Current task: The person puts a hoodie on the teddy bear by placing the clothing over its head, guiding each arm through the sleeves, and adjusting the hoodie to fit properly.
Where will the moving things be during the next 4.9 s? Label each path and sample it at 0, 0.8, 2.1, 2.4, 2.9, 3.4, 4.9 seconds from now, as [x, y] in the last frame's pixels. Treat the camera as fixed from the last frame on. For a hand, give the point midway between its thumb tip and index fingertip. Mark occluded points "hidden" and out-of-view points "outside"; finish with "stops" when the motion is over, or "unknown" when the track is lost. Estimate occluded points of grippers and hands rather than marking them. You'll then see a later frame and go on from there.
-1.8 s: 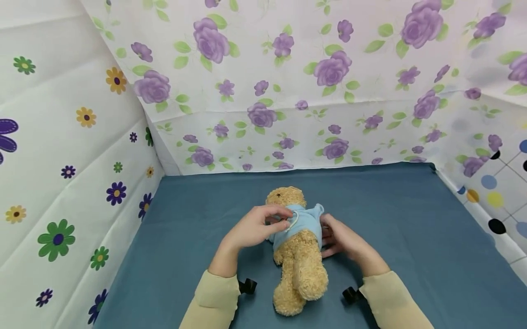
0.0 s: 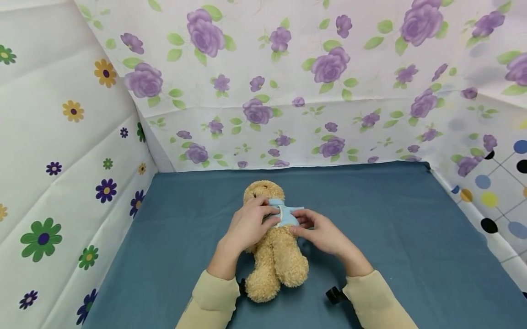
left hand: [277, 214] [277, 220] [275, 225] [279, 226] [279, 227] [273, 220] [281, 216]
right hand: [287, 218] [291, 221] [292, 215] [295, 215] [297, 221] [313, 207] [299, 221]

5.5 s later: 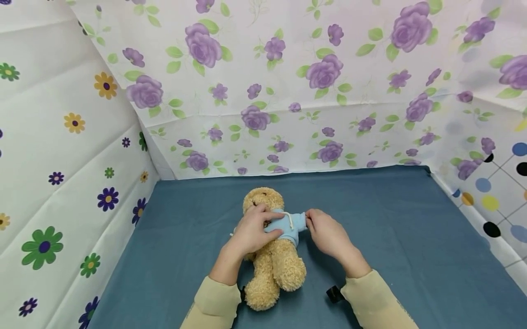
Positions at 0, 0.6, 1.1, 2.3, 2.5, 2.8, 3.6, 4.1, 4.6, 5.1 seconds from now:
light blue toy hoodie: [286, 226] [284, 225] [286, 226] [285, 227] [285, 227] [285, 227] [284, 226] [283, 226] [285, 227] [260, 225]
left hand: [280, 222] [280, 229] [280, 235] [276, 235] [275, 236] [274, 235] [275, 235] [276, 234] [280, 222] [245, 210]
right hand: [301, 219] [295, 226] [299, 217] [300, 219] [304, 216] [304, 215] [304, 219] [310, 212] [312, 207] [266, 223]

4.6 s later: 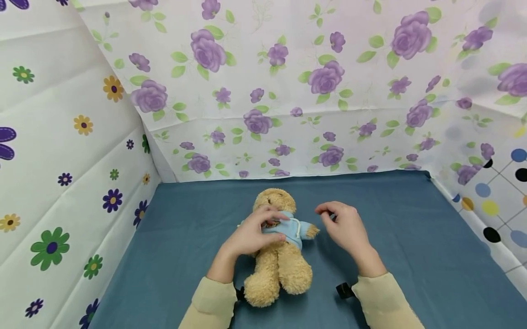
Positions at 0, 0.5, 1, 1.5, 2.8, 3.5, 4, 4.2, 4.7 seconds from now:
light blue toy hoodie: [287, 229] [262, 227] [272, 226] [273, 226] [272, 223] stops
left hand: [281, 225] [247, 212] [257, 235] [262, 234] [254, 227] [254, 227] [247, 222] [248, 221] [253, 225]
right hand: [313, 210] [267, 226] [277, 226] stops

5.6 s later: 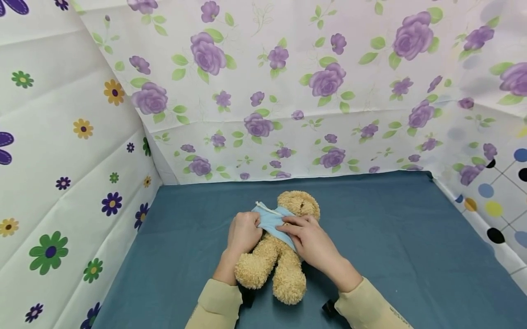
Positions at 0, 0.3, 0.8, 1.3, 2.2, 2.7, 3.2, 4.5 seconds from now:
light blue toy hoodie: [273, 222] [273, 223] [273, 221] [274, 224] [274, 225] [272, 226] [283, 225] [279, 229]
left hand: [249, 223] [248, 224] [251, 224] [259, 223] [256, 217] [247, 216] [265, 230] [264, 251]
right hand: [279, 229] [278, 230] [279, 229] [279, 230] [275, 235] [274, 237] [288, 237] [289, 244]

